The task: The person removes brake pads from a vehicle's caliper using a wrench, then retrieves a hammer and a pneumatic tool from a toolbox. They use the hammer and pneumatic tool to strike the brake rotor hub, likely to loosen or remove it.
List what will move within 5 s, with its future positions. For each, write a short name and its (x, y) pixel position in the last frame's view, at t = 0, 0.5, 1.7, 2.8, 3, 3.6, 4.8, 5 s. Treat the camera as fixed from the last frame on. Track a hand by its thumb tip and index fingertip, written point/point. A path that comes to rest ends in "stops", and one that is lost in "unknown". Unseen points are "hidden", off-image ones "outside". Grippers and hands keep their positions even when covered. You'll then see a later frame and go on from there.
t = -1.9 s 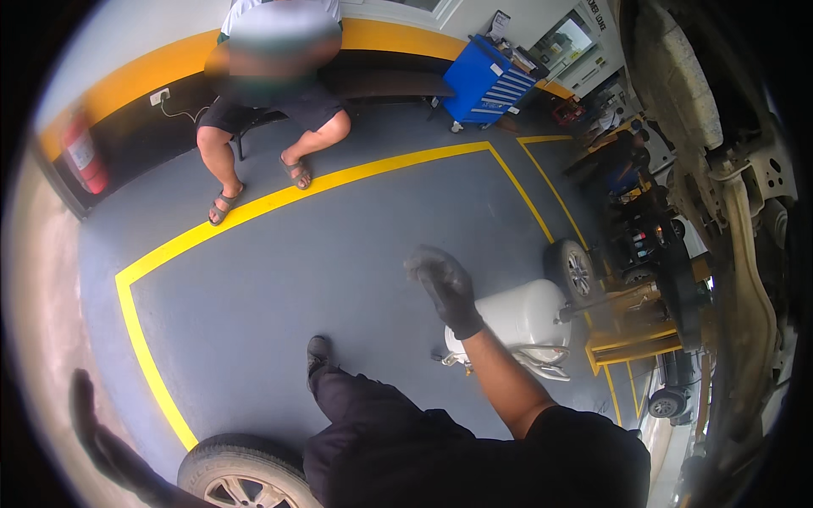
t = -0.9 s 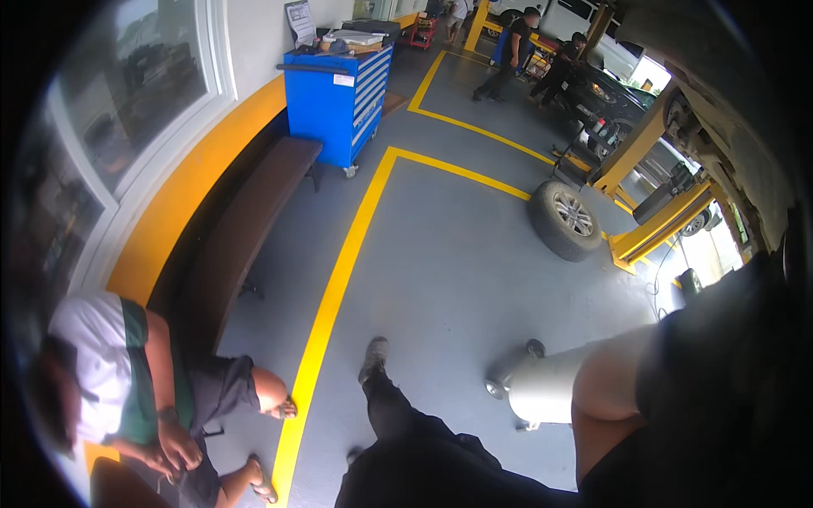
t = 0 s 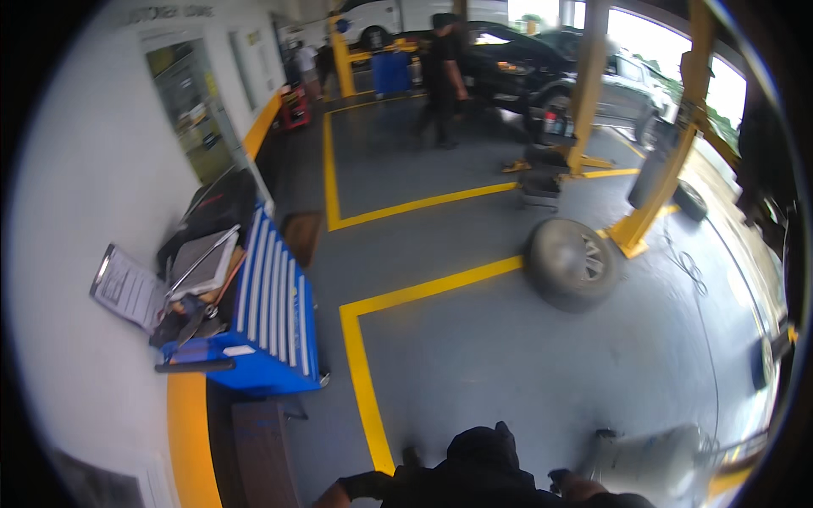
wooden-handled ball-peen hammer: hidden hidden hidden (301, 298) (301, 298) (298, 304) (520, 199) (549, 194)
blue drawer of sockets: (252, 273) (252, 273) (282, 284) (249, 261) stops
blue drawer of screwdrivers and locking pliers: (283, 302) (283, 302) hidden (296, 283) (305, 283) (303, 275) hidden hidden
left hand: (394, 465)/(394, 473) (397, 339)/(395, 350) (343, 336)/(341, 341) (357, 328)/(361, 332) (360, 315)/(360, 324) (324, 304)/(328, 319) (496, 211)/(498, 215) (527, 207)/(528, 212)
right hand: (546, 474)/(545, 479) (533, 317)/(533, 320) (353, 259)/(351, 261) (345, 251)/(332, 254) (368, 249)/(354, 256) (361, 252)/(347, 259) (501, 262)/(504, 276) (558, 217)/(558, 219)

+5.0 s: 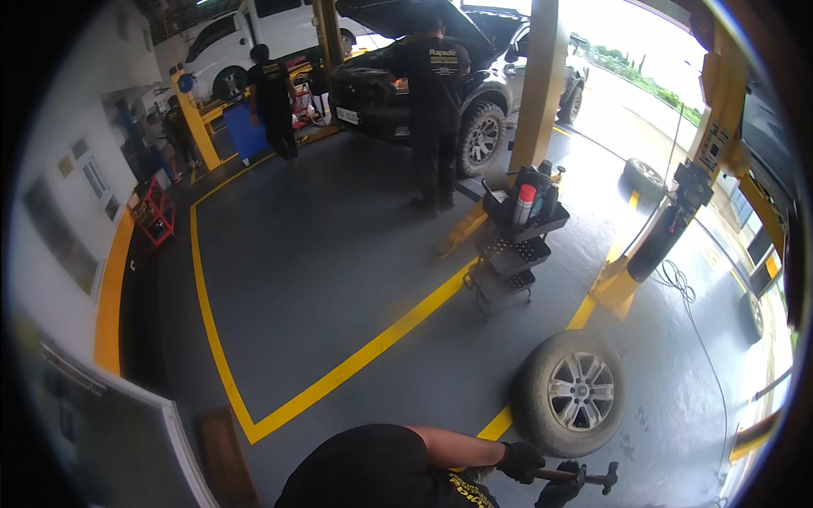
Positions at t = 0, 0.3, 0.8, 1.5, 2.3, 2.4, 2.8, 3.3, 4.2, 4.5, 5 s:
wooden-handled ball-peen hammer: (569, 478) (613, 403) (600, 311) (591, 160) (635, 239) (630, 239) (616, 219) (569, 189) (539, 273) (480, 312) (385, 377)
left hand: (525, 473)/(525, 468) (482, 378)/(471, 378) (476, 311)/(470, 311) (577, 158)/(578, 164) (578, 156)/(578, 156) (580, 159)/(581, 159) (586, 183)/(583, 183) (627, 214)/(626, 214) (618, 293)/(618, 292) (591, 360)/(590, 358) (540, 464)/(539, 461)
right hand: (574, 467)/(574, 464) (624, 390)/(620, 393) (595, 326)/(596, 329) (590, 180)/(591, 185) (629, 247)/(626, 248) (623, 244)/(620, 246) (603, 215)/(602, 222) (566, 193)/(562, 196) (532, 296)/(533, 292) (468, 333)/(472, 326) (383, 382)/(388, 373)

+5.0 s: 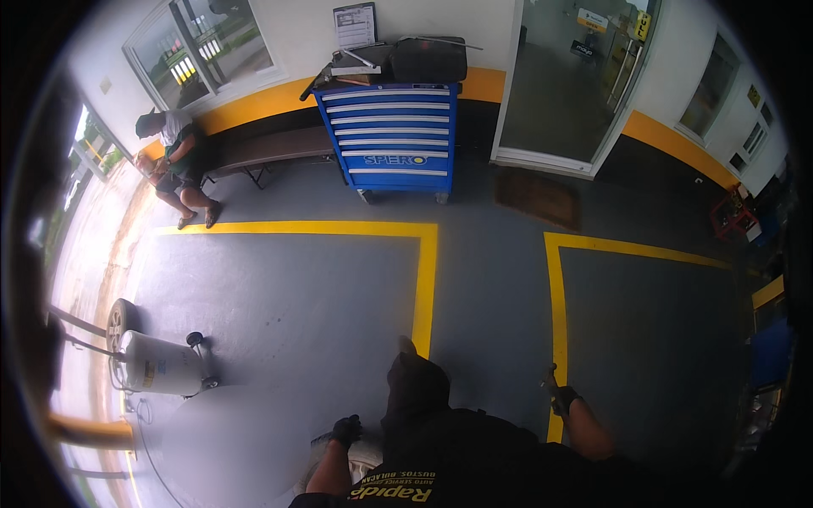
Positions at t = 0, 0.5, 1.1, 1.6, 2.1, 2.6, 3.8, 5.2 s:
wooden-handled ball-peen hammer: (555, 391) (517, 325) (466, 181) (454, 180) (463, 197) (443, 193) (438, 195) (459, 201)
blue drawer of pliers and hex keys: (390, 123) (390, 123) hidden hidden (389, 152) (382, 166) (387, 164) (384, 153)
left hand: (357, 416)/(360, 419) (375, 139)/(376, 139) (365, 168)/(367, 168) (368, 163)/(369, 159) (361, 170)/(360, 163) (361, 200)/(370, 196) (392, 191)/(401, 190) (402, 173)/(406, 174)
right hand: (549, 386)/(551, 396) (511, 333)/(512, 339) (459, 182)/(469, 185) (447, 182)/(455, 189) (450, 198)/(459, 206) (437, 191)/(449, 194) (432, 189)/(443, 192) (451, 202)/(459, 206)

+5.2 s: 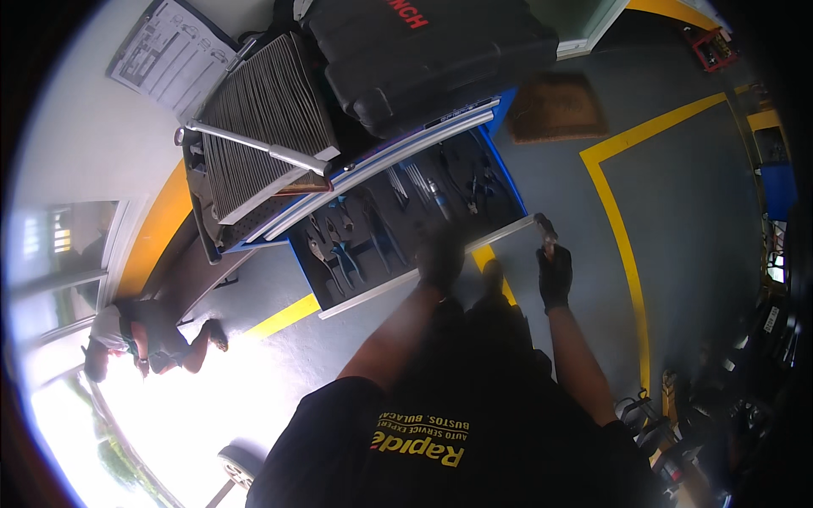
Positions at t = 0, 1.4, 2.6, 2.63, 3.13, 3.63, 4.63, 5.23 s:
wooden-handled ball-peen hammer: (549, 248) (556, 339) (703, 247) (709, 243) (734, 220) (750, 201) hidden hidden
left hand: (459, 244)/(460, 236) (504, 209)/(510, 183) (672, 116)/(661, 106) (669, 108)/(658, 98) (723, 114)/(716, 108) (732, 121)/(725, 115) (767, 138)/(765, 135) unknown
right hand: (543, 258)/(552, 255) (550, 342)/(550, 346) (704, 239)/(700, 248) (709, 237)/(705, 247) (733, 217)/(732, 217) (750, 199)/(750, 200) unknown

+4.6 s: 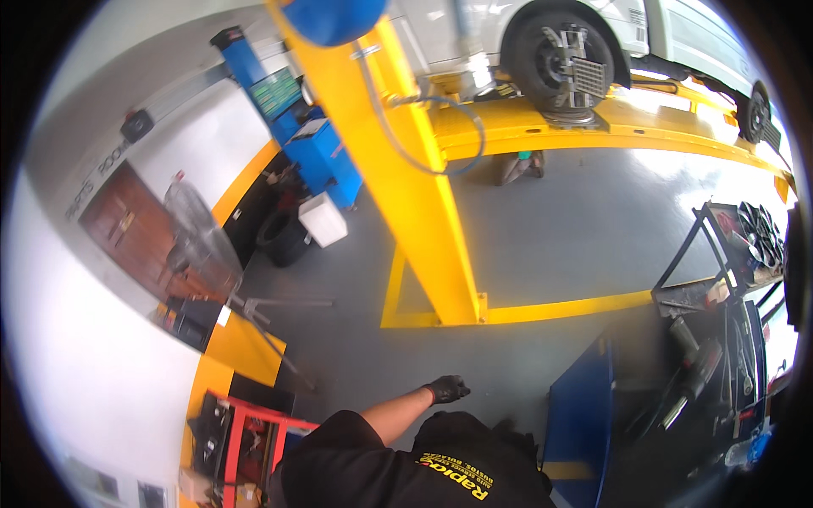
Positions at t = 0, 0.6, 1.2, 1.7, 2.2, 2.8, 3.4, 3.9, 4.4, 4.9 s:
second blue drawer of wrenches: hidden (645, 366) (645, 349) (650, 320) (643, 371) stops
second blue drawer of pliers and hex keys: hidden (640, 361) hidden hidden (636, 377) (633, 331) (634, 311) (630, 317) stops
left hand: (466, 387)/(458, 386) (626, 361)/(624, 367) (617, 347)/(602, 344) (619, 303)/(612, 307) (621, 377)/(603, 390) (605, 299)/(595, 304) (596, 285)/(592, 280) (589, 295)/(589, 296) (589, 301)/(589, 294) (609, 276)/(606, 272)
right hand: (677, 465)/(694, 460) outside outside outside outside outside outside stops

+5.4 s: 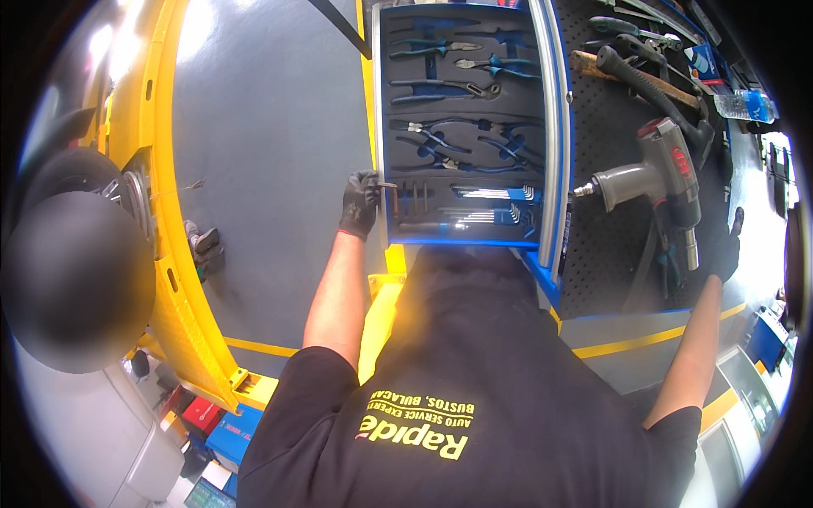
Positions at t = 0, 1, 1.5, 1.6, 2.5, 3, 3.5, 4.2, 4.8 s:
wooden-handled ball-peen hammer: (736, 230) (723, 215) (739, 232) (739, 232) (738, 232) (736, 233) (732, 231) (533, 321) (502, 231)
second blue drawer of pliers and hex keys: (461, 127) (515, 134) (538, 138) (529, 137) (452, 140) stops
left hand: (372, 173)/(375, 173) (476, 203)/(482, 194) (528, 202)/(531, 206) (506, 209)/(506, 204) (436, 226)/(436, 220) (427, 230)/(428, 225) (440, 246)/(442, 228) (436, 201)/(440, 199) (445, 206)/(446, 202)
right hand: (723, 224)/(736, 208) (716, 211)/(726, 203) (728, 223)/(740, 207) (728, 223)/(740, 208) (727, 223)/(738, 208) (728, 224)/(738, 209) (728, 234)/(736, 216) (519, 319)/(530, 308) (487, 223)/(495, 223)

